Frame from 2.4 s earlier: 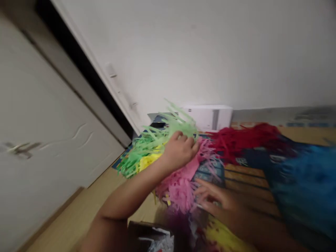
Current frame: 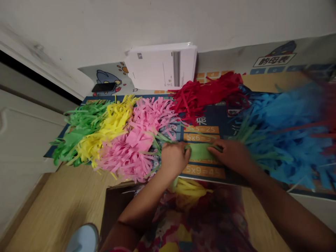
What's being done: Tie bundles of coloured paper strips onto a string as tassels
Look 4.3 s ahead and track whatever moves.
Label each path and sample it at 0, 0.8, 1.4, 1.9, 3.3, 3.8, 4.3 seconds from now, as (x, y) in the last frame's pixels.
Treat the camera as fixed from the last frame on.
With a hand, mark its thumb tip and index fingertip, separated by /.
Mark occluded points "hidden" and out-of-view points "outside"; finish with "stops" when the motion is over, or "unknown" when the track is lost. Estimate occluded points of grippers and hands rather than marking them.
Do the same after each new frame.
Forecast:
left hand: (188, 149)/(184, 150) (196, 164)/(195, 157) (189, 153)/(190, 152) (187, 146)/(183, 150) (186, 149)/(186, 149) (185, 145)/(184, 148) (197, 150)/(194, 148)
right hand: (209, 147)/(214, 149) (214, 158)/(212, 159) (214, 150)/(211, 152) (211, 143)/(218, 148) (210, 145)/(209, 147) (209, 140)/(211, 143) (204, 142)/(206, 145)

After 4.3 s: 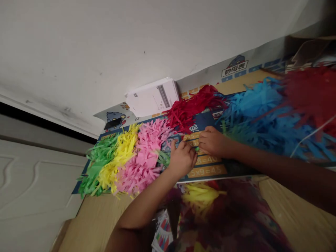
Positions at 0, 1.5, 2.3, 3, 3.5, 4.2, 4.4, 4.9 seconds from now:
green paper tassel: (197, 149) (200, 158) (223, 223) (198, 196) (195, 196) (202, 199) (200, 202) (202, 198)
left hand: (197, 154)/(194, 154) (197, 163)/(199, 161) (212, 192)/(215, 192) (191, 169)/(193, 173) (192, 164)/(192, 168) (200, 166)/(200, 164) (198, 164)/(199, 164) (203, 170)/(206, 171)
right hand: (200, 146)/(204, 148) (204, 157)/(205, 160) (216, 194)/(220, 194) (216, 113)/(213, 115) (222, 108)/(222, 109) (228, 101)/(226, 101) (222, 114)/(216, 114) (208, 167)/(211, 165)

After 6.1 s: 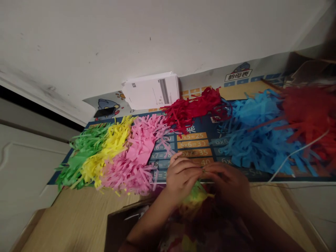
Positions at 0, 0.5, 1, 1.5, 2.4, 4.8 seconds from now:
green paper tassel: (196, 192) (201, 186) (197, 193) (193, 200) outside outside
white string: (294, 153) (294, 153) (307, 150) (317, 148) outside hidden
left hand: (201, 172)/(205, 176) (202, 168)/(205, 168) unknown

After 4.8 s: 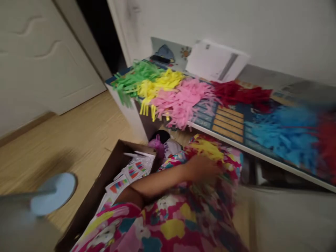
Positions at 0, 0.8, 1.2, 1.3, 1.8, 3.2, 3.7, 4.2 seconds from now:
green paper tassel: (207, 188) (201, 153) (206, 158) (206, 160) (220, 144) (279, 169) hidden hidden
white string: hidden (231, 166) (232, 173) (226, 163) (331, 164) outside (268, 169) (251, 171)
bunch of multicoloured paper tassels: (206, 149) (206, 149) (206, 149) (206, 149) (206, 149) (210, 179) (195, 177) (190, 172)
left hand: (216, 178)/(223, 178) (212, 143)/(209, 144) (219, 149)/(214, 149) (217, 149)/(213, 149) (219, 164)/(225, 160) (181, 132)/(188, 123) (237, 180)/(235, 172) (218, 161)/(211, 158)

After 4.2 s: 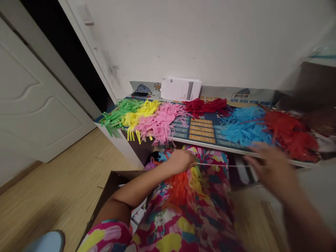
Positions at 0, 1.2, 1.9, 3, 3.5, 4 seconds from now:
green paper tassel: hidden (197, 166) (189, 165) (102, 148) hidden hidden
white string: (220, 165) (184, 145) hidden (148, 161) hidden hidden
bunch of multicoloured paper tassels: (181, 183) (179, 170) (181, 179) (87, 167) (137, 168) (180, 169)
left hand: (197, 165)/(193, 164) (172, 144)/(173, 145) (184, 177)/(186, 165) (59, 139)/(63, 152) unknown
right hand: (230, 162)/(228, 153) (190, 148)/(195, 155) (186, 164)/(191, 171) unknown

